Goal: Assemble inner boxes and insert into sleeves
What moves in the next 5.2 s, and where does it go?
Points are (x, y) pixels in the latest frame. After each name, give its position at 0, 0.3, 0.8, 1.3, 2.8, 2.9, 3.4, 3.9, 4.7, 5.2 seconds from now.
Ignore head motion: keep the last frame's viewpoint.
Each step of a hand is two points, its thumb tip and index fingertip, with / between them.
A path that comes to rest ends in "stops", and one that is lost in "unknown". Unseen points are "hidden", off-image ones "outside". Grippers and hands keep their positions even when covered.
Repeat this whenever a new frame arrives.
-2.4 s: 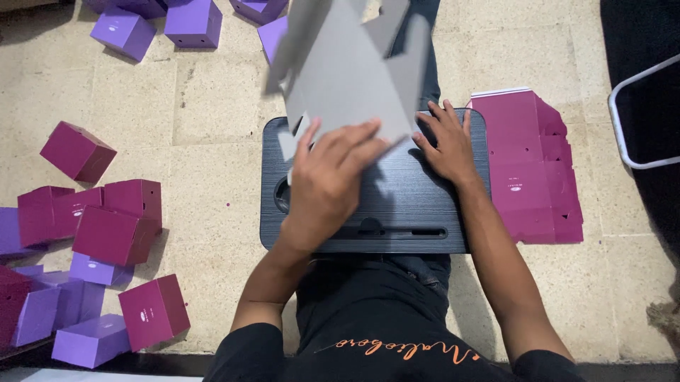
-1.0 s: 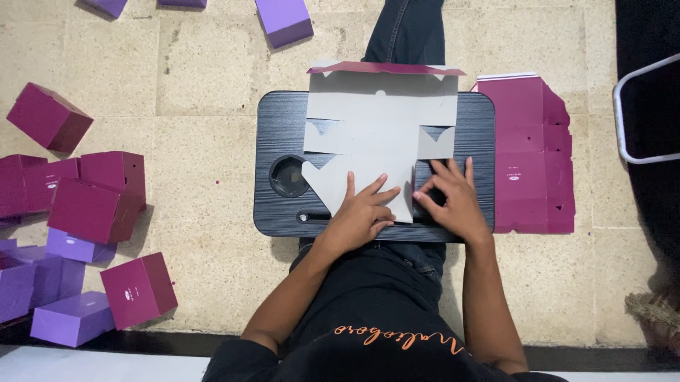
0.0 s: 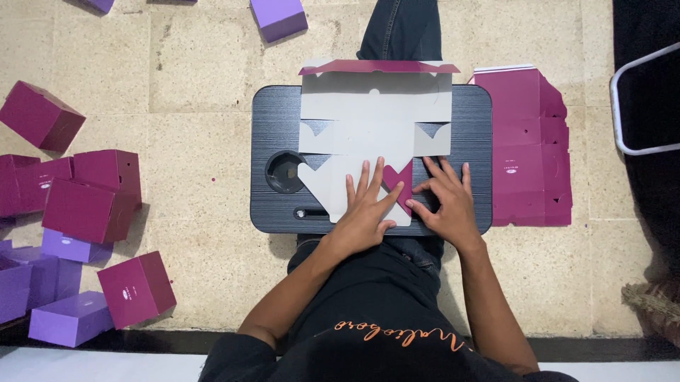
magenta box blank with grey inside: (373, 140) (376, 140) (398, 139) (401, 137) (399, 148) stops
left hand: (393, 224)/(403, 185) (409, 224)/(402, 187) (411, 218)/(409, 194) (412, 220)/(410, 195) (413, 230)/(411, 203) (414, 231)/(412, 205) (419, 214)/(411, 206) (409, 216)/(423, 204) (413, 233)/(424, 204) (416, 234)/(424, 205)
right hand: (406, 202)/(415, 195) (409, 198)/(415, 189) (409, 207)/(423, 211) (412, 213)/(426, 216) (422, 192)/(430, 197) (423, 190)/(432, 195) (429, 183)/(443, 191) (430, 180)/(446, 181) (428, 182)/(449, 164) (426, 189)/(467, 158)

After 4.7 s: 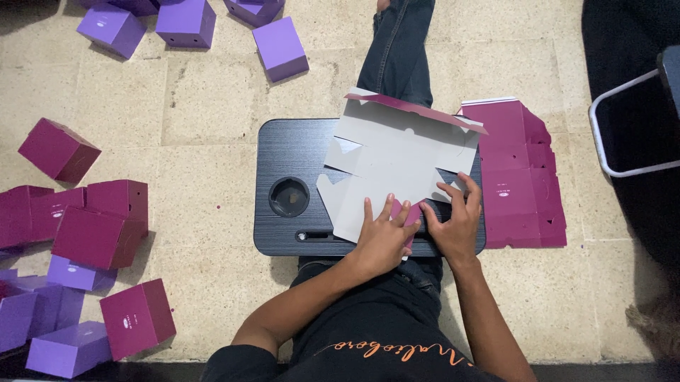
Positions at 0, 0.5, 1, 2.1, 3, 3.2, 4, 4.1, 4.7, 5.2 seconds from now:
magenta box blank with grey inside: (396, 171) (396, 171) (400, 167) (400, 168) (400, 168) (399, 168) (393, 172) (391, 172) (383, 167) (376, 166)
left hand: (409, 252)/(419, 224) (412, 252)/(419, 224) (407, 230)/(416, 225) (410, 231)/(414, 196) (411, 230)/(414, 197) (410, 230)/(413, 198) (408, 234)/(408, 201) (407, 232)/(407, 200) (397, 223)/(393, 192) (422, 230)/(406, 180)
right hand: (421, 203)/(439, 186) (419, 209)/(454, 179) (417, 210)/(440, 178) (411, 220)/(429, 182) (411, 217)/(428, 179) (412, 229)/(418, 197) (409, 235)/(415, 182) (410, 224)/(411, 181) (396, 210)/(403, 179) (389, 214)/(389, 185)

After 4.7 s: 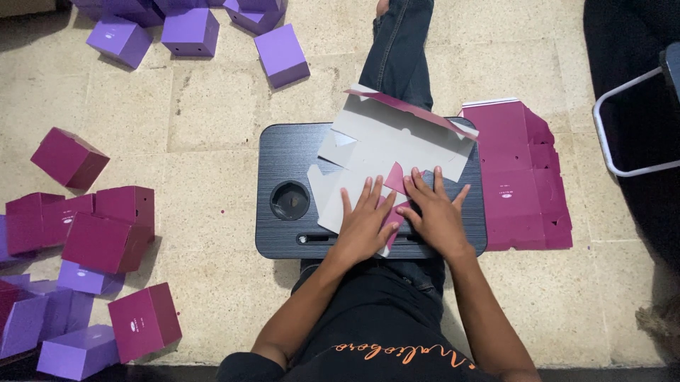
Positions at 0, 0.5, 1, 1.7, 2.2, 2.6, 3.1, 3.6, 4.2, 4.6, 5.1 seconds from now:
left hand: (398, 224)/(395, 193) (423, 230)/(406, 180) (410, 230)/(398, 189) (397, 235)/(401, 201) (393, 235)/(399, 203) (393, 234)/(399, 202) (393, 234)/(399, 198) (393, 234)/(387, 188) (404, 235)/(402, 194) (412, 233)/(408, 193) (415, 224)/(412, 191)
right hand: (397, 211)/(404, 180) (390, 215)/(390, 186) (402, 211)/(403, 199) (427, 180)/(426, 171) (454, 186)/(465, 161) (467, 204)/(457, 165) (447, 191)/(455, 164) (417, 183)/(446, 150) (407, 189)/(424, 166) (410, 189)/(424, 166) (416, 186)/(423, 167)

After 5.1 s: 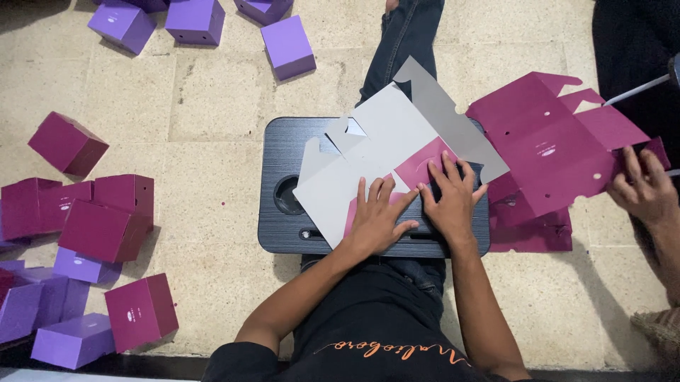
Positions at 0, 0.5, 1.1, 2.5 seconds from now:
left hand: (418, 224)/(416, 190) (418, 223)/(418, 190) (409, 229)/(413, 193) (391, 237)/(397, 200)
right hand: (420, 185)/(428, 166) (421, 183)/(430, 168) (427, 180)/(446, 161) (432, 178)/(449, 162)

